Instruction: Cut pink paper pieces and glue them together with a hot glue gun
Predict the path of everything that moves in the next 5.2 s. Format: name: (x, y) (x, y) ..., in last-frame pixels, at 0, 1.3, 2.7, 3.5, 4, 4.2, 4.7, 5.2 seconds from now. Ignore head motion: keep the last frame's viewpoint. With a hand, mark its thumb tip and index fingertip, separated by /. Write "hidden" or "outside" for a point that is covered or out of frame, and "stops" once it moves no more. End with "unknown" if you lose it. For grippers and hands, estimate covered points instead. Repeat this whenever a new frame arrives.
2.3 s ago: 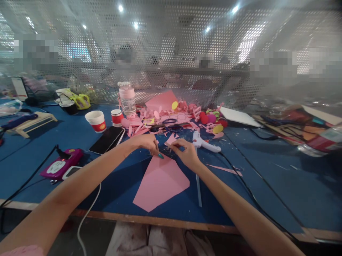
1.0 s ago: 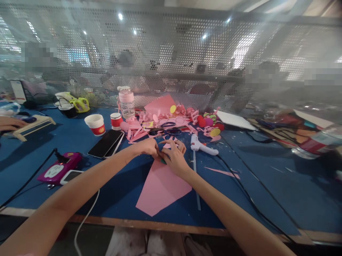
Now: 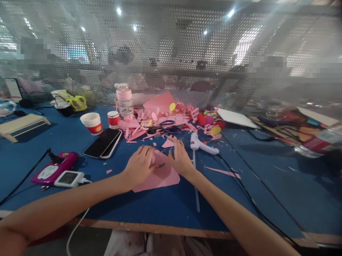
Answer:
large pink paper sheet: (159, 174) (156, 174) (153, 171) (154, 173) (156, 181) (155, 182) (155, 183) (157, 184)
left hand: (157, 161)/(156, 148) (160, 167)/(147, 147) (154, 157)/(150, 136) (152, 148)/(152, 146) (150, 149)/(150, 153) (150, 148)/(150, 153) (149, 148)/(149, 152) (152, 147)/(147, 154)
right hand: (171, 151)/(166, 138) (158, 155)/(155, 137) (159, 153)/(160, 148) (157, 153)/(159, 154) (155, 156)/(164, 160) (154, 157)/(164, 160) (154, 157)/(163, 161) (155, 157)/(160, 160)

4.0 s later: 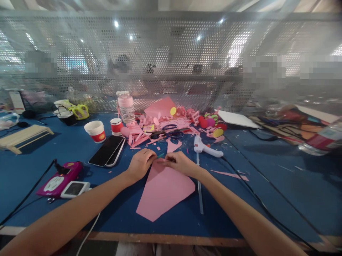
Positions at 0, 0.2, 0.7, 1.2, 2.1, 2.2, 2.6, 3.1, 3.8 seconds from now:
large pink paper sheet: (163, 188) (162, 189) (162, 191) (165, 191) (163, 192) (165, 194) (164, 194) (169, 195) (170, 196)
right hand: (160, 162)/(169, 166) (160, 163)/(169, 166) (159, 163)/(168, 167) (161, 164)/(166, 166) (160, 160)/(158, 160) (161, 161)/(158, 161) (162, 161)/(157, 162) (162, 164)/(159, 163) (162, 164)/(160, 164)

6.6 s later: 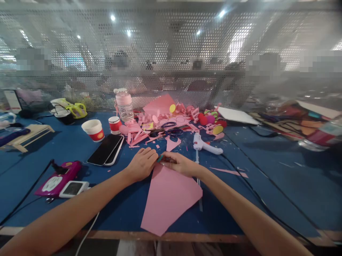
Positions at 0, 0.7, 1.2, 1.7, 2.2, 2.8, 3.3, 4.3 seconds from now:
large pink paper sheet: (168, 196) (172, 198) (168, 195) (169, 191) (164, 183) (164, 185) (166, 190) (170, 189)
white hot glue gun: (203, 145) (203, 145) (203, 145) (203, 145) (203, 145) (203, 145) (199, 144) (176, 147)
left hand: (156, 159)/(155, 163) (157, 161)/(154, 167) (154, 157)/(151, 163) (144, 145)/(144, 142) (159, 156)/(153, 160) (164, 165)/(159, 161) (169, 182)/(169, 166) (172, 190)/(175, 169)
right hand: (160, 164)/(159, 164) (161, 167)/(160, 167) (160, 163)/(158, 163) (163, 158)/(160, 158) (164, 154)/(160, 152) (181, 139)/(181, 142) (206, 151)/(206, 141) (174, 157)/(179, 158)

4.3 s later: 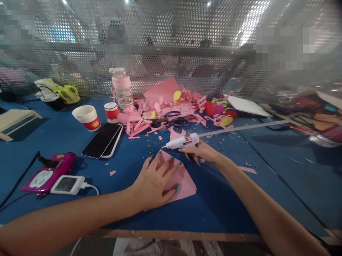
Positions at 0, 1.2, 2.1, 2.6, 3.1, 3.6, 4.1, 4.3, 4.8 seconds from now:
large pink paper sheet: (174, 183) (174, 183) (174, 183) (167, 182) (163, 180) stops
white hot glue gun: (187, 142) (185, 142) (186, 143) (203, 133) (201, 141) (208, 142) stops
left hand: (178, 187)/(181, 164) (177, 186)/(178, 161) (176, 186)/(178, 161) (165, 162)/(160, 156) (149, 149)/(149, 148) (144, 147)/(147, 146) (149, 146)/(147, 143) (149, 145)/(148, 144) (149, 142)/(147, 138)
right hand: (180, 151)/(186, 152) (179, 152)/(184, 153) (181, 153)/(183, 151) (208, 138)/(205, 133) (213, 137)/(207, 135) (184, 147)/(176, 143) (173, 139)/(171, 136) (172, 138)/(171, 136) (173, 135)/(174, 138)

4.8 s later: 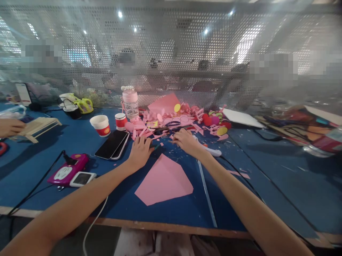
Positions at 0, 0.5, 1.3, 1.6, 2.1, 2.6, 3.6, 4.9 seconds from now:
large pink paper sheet: (164, 180) (164, 180) (164, 180) (164, 180) (164, 180) (164, 180) (164, 180) (165, 166)
left hand: (152, 147)/(150, 144) (153, 145)/(155, 147) (153, 152)/(146, 160) (153, 152)/(146, 156) (153, 152)/(146, 154) (152, 153)/(144, 153) (152, 142)/(137, 134) (166, 153)/(164, 147)
right hand: (173, 141)/(174, 144) (173, 147)/(174, 151) (171, 150)/(178, 158) (171, 150)/(178, 157) (171, 150)/(177, 156) (172, 149)/(176, 154) (176, 139)/(180, 146) (189, 127)/(181, 144)

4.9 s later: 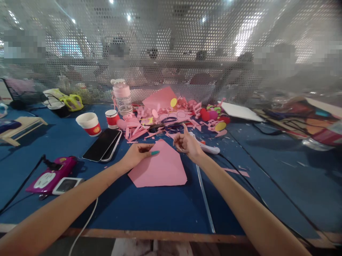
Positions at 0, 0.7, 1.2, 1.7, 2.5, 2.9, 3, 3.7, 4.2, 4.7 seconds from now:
left hand: (160, 153)/(158, 146) (159, 153)/(159, 146) (147, 131)/(146, 140) (163, 139)/(156, 146) (167, 149)/(165, 145) (163, 151)/(163, 143) (163, 150)/(163, 143) (160, 130)/(162, 136) (164, 141)/(160, 146) unknown
right hand: (185, 124)/(176, 142) (172, 135)/(175, 142) (169, 137)/(173, 145) (170, 136)/(174, 144) stops

